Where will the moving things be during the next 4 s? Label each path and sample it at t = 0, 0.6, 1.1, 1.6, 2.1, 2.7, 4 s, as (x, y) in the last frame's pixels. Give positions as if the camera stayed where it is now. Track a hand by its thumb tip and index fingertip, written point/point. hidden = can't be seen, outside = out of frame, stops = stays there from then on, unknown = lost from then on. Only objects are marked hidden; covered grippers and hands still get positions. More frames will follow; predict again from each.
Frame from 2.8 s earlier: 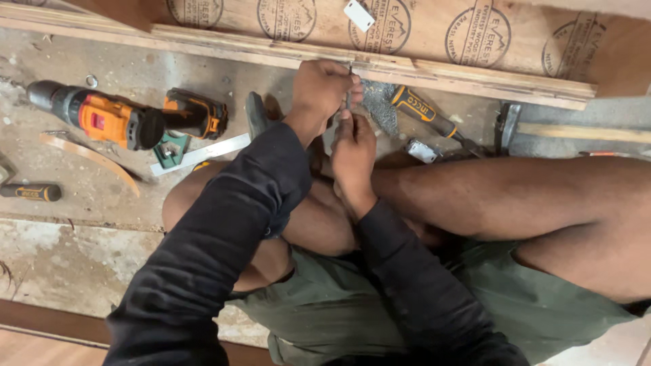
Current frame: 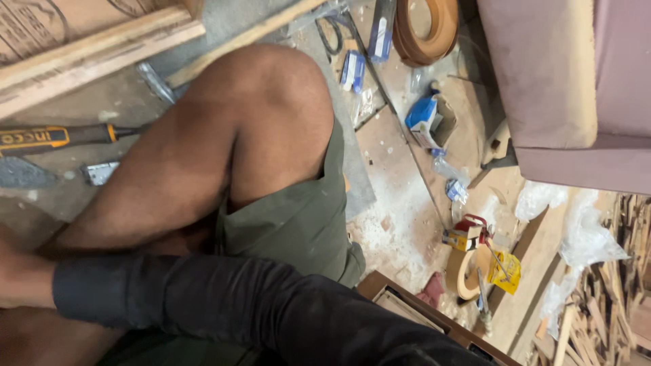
small screwdriver with amber and clear handle: hidden hidden outside outside outside (8, 193) (6, 196)
left hand: (38, 170)/(17, 167) (86, 185)/(71, 182) (87, 212)/(70, 210) outside outside outside outside

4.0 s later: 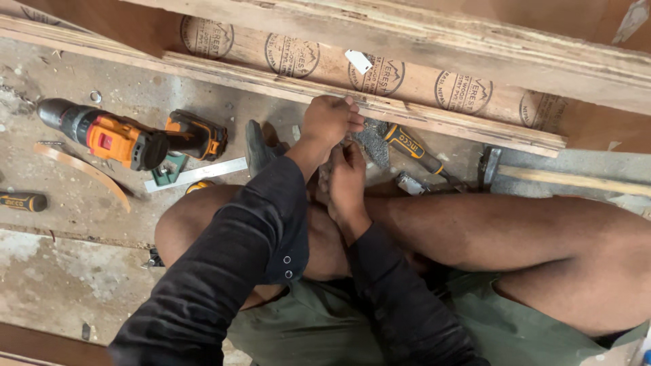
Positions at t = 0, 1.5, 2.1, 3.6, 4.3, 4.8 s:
right hand: (335, 143)/(332, 147) (346, 139)/(337, 147) (348, 138)/(335, 149) (346, 140)/(335, 152) (352, 136)/(341, 148) (350, 135)/(340, 147)

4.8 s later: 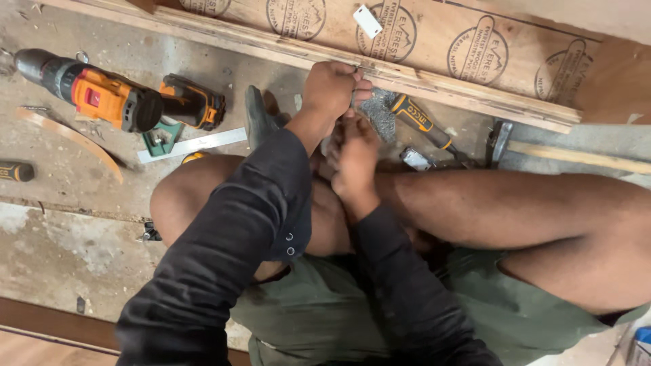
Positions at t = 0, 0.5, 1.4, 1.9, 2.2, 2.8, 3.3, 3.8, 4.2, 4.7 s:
left hand: (359, 73)/(361, 78) (359, 74)/(362, 77) (357, 71)/(357, 72) (361, 74)/(364, 76) (357, 71)/(363, 72) (354, 71)/(357, 68) (355, 67)/(356, 66) (354, 66)/(357, 65) (360, 70)/(364, 71) (360, 70)/(363, 71)

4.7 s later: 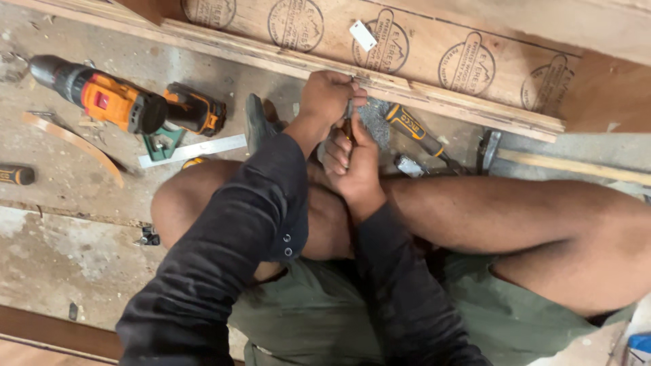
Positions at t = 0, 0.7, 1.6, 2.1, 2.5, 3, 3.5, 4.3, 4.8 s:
small screwdriver with amber and clear handle: (348, 122) (345, 116) (344, 119) (347, 124) (331, 114) (340, 125) stops
hammer with long wooden handle: (570, 168) (570, 168) (570, 168) (570, 168) (570, 168) (570, 168) (574, 169) (547, 163) (435, 108)
left hand: (354, 82)/(357, 84) (349, 84)/(354, 85) (352, 79)/(356, 79) (354, 82)/(356, 84) (329, 71)/(325, 60) (357, 79)/(336, 60) (342, 78)/(332, 61) (318, 58)/(320, 46) (338, 60)/(326, 49)
right hand: (357, 115)/(344, 130) (351, 115)/(337, 129) (351, 112)/(340, 127) (351, 113)/(341, 129) (384, 123)/(387, 120) (534, 166)/(552, 143) (570, 165)/(560, 153) (531, 174)/(534, 161) (410, 109)/(423, 108)

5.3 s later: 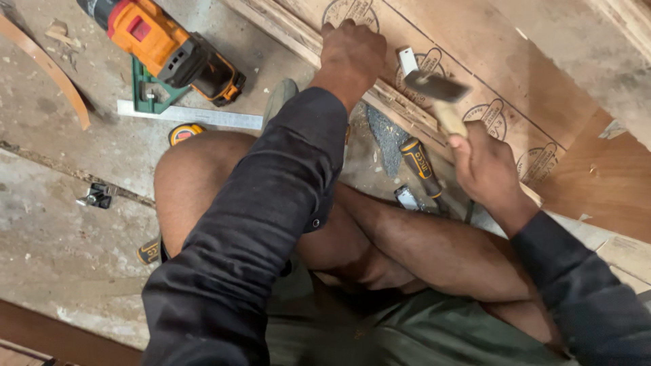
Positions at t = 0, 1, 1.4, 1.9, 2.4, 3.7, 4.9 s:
hammer with long wooden handle: (464, 140) (464, 140) (456, 139) (477, 130) (468, 139) (491, 137) (487, 147)
left hand: (378, 66)/(371, 56) (386, 66)/(378, 56) (386, 85)/(381, 65) (397, 99)/(389, 70) (387, 80)/(387, 69) (416, 110)/(407, 94) (409, 103)/(412, 98)
right hand: (448, 139)/(459, 136) (450, 140)/(466, 135) (446, 143)/(463, 135) (469, 130)/(483, 128) (458, 136)/(469, 133) (480, 138)/(496, 135) (476, 147)/(490, 143)

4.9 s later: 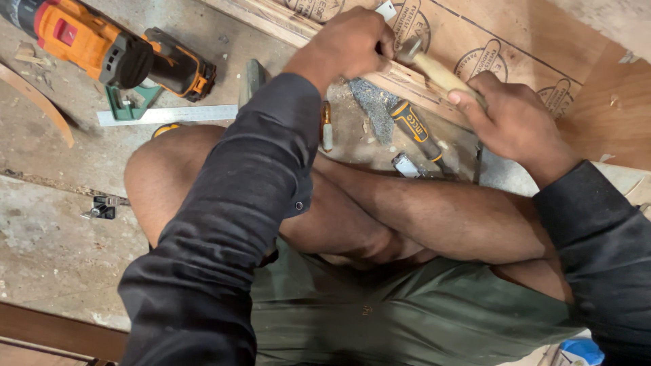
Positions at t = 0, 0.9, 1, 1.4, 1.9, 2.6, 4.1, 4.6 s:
hammer with long wooden handle: (468, 96) (479, 134) (478, 136) (479, 133) (483, 139) (492, 141) (492, 148) (561, 171)
left hand: (382, 63)/(385, 57) (374, 51)/(385, 54) (373, 50)/(385, 53) (374, 51)/(387, 52) (382, 57)/(390, 48) (372, 47)/(379, 40) (367, 54)/(372, 48) (335, 30)/(338, 16)
right hand: (456, 97)/(473, 91) (435, 133)/(443, 112) (434, 134)/(443, 112) (432, 131)/(438, 109) (435, 137)/(443, 115) (435, 140)/(447, 116) (444, 146)/(443, 122) (505, 167)/(496, 141)

